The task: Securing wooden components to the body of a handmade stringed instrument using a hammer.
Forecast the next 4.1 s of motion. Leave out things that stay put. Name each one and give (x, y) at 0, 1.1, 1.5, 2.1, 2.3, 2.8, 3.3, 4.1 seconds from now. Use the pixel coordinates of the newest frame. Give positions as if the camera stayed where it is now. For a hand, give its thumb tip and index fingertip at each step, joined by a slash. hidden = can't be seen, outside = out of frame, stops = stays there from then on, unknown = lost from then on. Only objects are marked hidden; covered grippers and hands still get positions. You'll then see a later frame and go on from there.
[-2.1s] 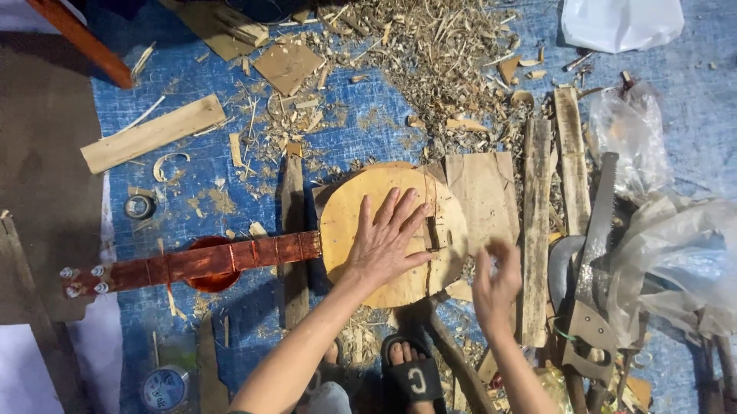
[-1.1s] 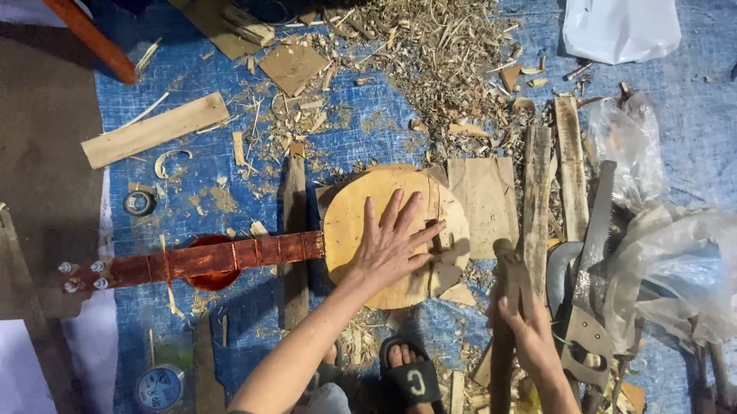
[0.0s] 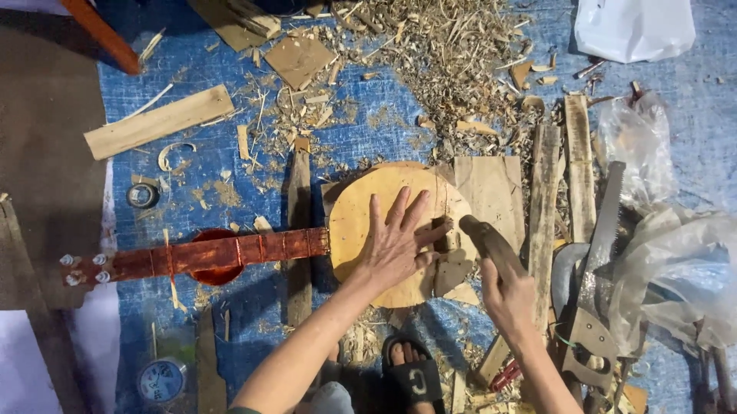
claw hammer with wooden handle: (495, 255) (497, 276) (500, 282) (495, 283) (502, 276) (516, 306) (500, 302) (529, 319)
left hand: (439, 254)/(450, 218) (420, 264)/(449, 230) (435, 266)/(443, 213) (435, 265)/(433, 212) (431, 269)/(434, 212) (441, 257)/(453, 231) (444, 229)/(443, 229) (433, 237)/(454, 214)
right hand: (486, 261)/(481, 237) (484, 280)/(479, 262) (491, 288)/(487, 273) (489, 288)/(486, 274) (492, 283)/(488, 272) (502, 310)/(496, 298) (486, 310)/(484, 297) (458, 301)/(462, 273)

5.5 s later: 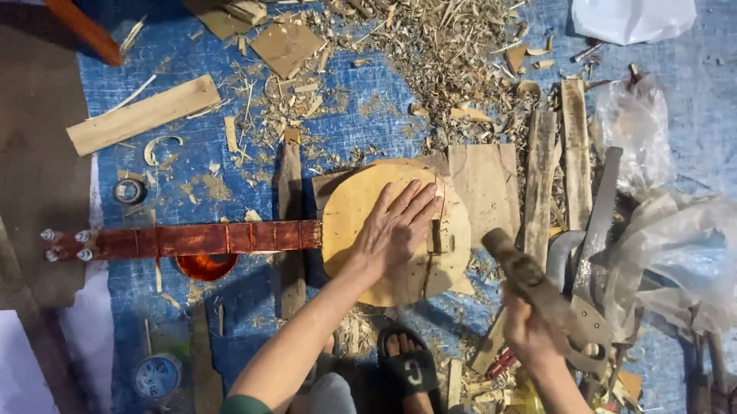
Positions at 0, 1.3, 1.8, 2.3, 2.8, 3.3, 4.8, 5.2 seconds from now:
claw hammer with wooden handle: (539, 297) (501, 340) (499, 314) (495, 323) (492, 308) (475, 278) (479, 325) (488, 301)
left hand: (428, 227)/(441, 195) (426, 231)/(439, 199) (423, 229)/(441, 204) (413, 227)/(444, 204) (425, 229)/(444, 205) (426, 229)/(442, 206) (403, 224)/(408, 191) (400, 224)/(409, 193)
right hand: (493, 284)/(492, 252) (454, 309)/(459, 291) (433, 285)/(445, 271) (427, 293)/(437, 283) (441, 279)/(449, 259) (458, 272)/(469, 258) (413, 287)/(422, 274) (418, 279)/(435, 268)

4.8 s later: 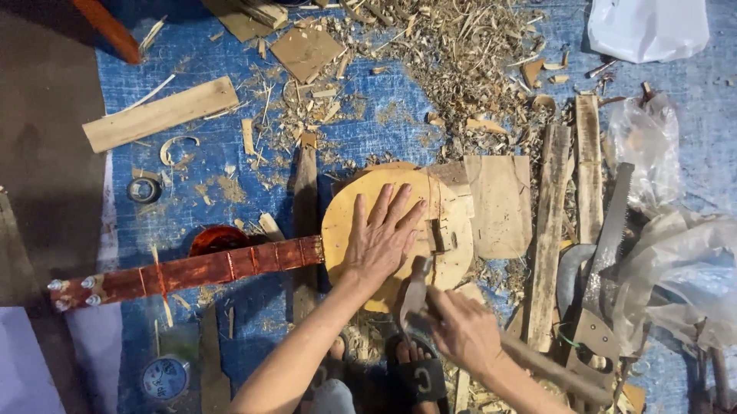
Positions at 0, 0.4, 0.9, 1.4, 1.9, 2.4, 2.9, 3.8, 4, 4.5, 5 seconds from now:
claw hammer with wooden handle: (489, 339) (499, 314) (493, 298) (475, 329) (456, 276) (461, 278) (514, 282) (501, 309) (491, 314) (441, 337) (439, 338)
left hand: (414, 232)/(421, 198) (412, 231)/(422, 201) (405, 239)/(421, 202) (417, 238)/(422, 200) (405, 249)/(424, 204) (391, 250)/(426, 204) (391, 238)/(423, 201) (427, 243)/(452, 226) (432, 239)/(447, 234) (445, 233)/(448, 232) (442, 234)/(442, 231)
right hand: (423, 296)/(433, 284) (427, 288)/(445, 278) (447, 259)/(456, 252) (419, 284)/(424, 273) (428, 272)/(439, 257) (451, 261)/(448, 244) (500, 278)/(495, 256) (492, 316)/(485, 310) (484, 316)/(476, 298) (436, 330)/(450, 324) (430, 336)/(449, 323)

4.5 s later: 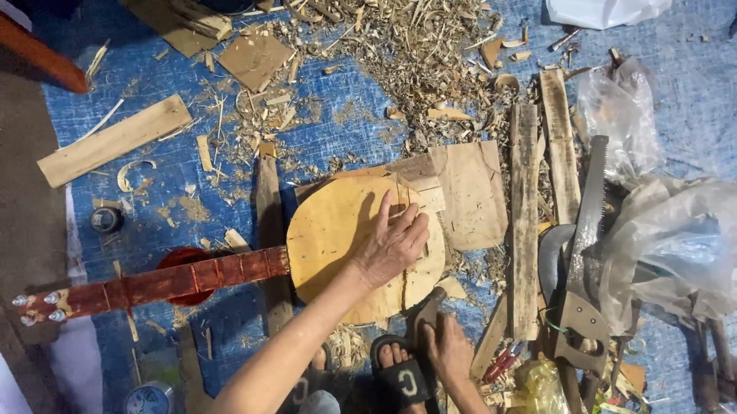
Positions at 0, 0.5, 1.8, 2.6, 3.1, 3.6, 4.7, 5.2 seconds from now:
left hand: (419, 229)/(421, 227) (416, 230)/(415, 227) (412, 222)/(416, 220) (400, 217)/(414, 215) (384, 220)/(403, 206) (389, 223)/(401, 209) (389, 232)/(408, 215) (391, 232)/(408, 214)
right hand: (428, 325)/(443, 317) (424, 332)/(442, 316) (425, 334)/(442, 318) (426, 248)/(425, 251) (428, 240)/(432, 224) (433, 233)/(431, 219) (425, 232)/(415, 224) (430, 235)/(414, 229)

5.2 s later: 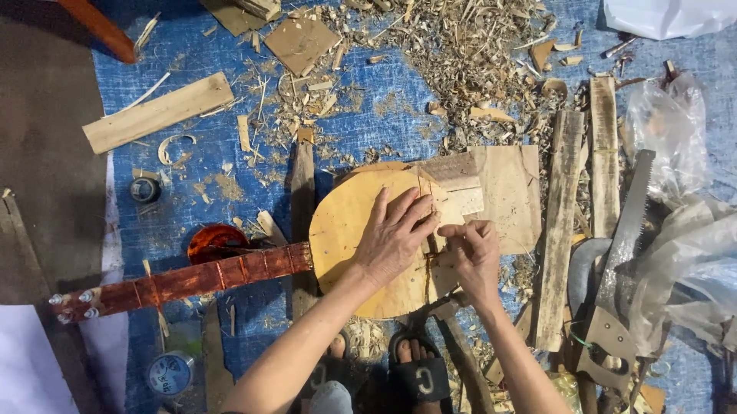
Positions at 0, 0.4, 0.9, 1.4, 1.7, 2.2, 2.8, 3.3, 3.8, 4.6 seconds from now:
claw hammer with wooden handle: (456, 345) (456, 345) (456, 345) (456, 345) (456, 334) (513, 315) (475, 249) (465, 248) (485, 248) (459, 330)
right hand: (456, 238)/(440, 231) (455, 237)/(441, 229) (451, 240)/(462, 233) (487, 281)/(490, 282) (446, 339)/(462, 325) (503, 309)/(504, 279) (467, 255)/(468, 260) (463, 249)/(453, 243) (480, 259)/(474, 236) (452, 327)/(470, 321)

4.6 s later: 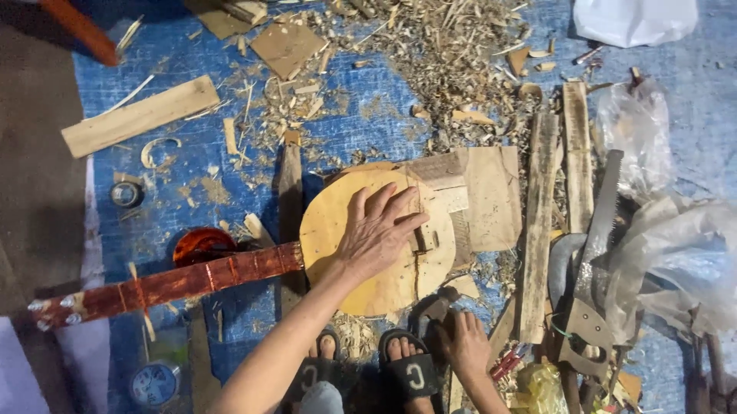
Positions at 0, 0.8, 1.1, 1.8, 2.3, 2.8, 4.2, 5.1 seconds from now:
round-bodied wooden lute with red neck: (326, 251) (324, 251) (325, 251) (325, 249) (330, 248) (332, 245) (335, 239) (340, 240)
small metal nail: hidden (512, 188) (512, 189) (512, 191) (480, 234) (486, 258) (444, 223) hidden
left hand: (403, 233)/(423, 214) (407, 230)/(428, 209) (407, 230)/(430, 210) (402, 233)/(428, 222) (406, 234)/(428, 221) (403, 234)/(430, 219) (403, 247)/(432, 230) (413, 250)/(430, 232)
right hand: (439, 326)/(457, 319) (517, 191)/(517, 187) (513, 185)/(519, 184) (516, 195)/(517, 190) (493, 235)/(494, 231) (486, 259)/(494, 254) (443, 224)/(448, 220) (443, 224)/(440, 222)

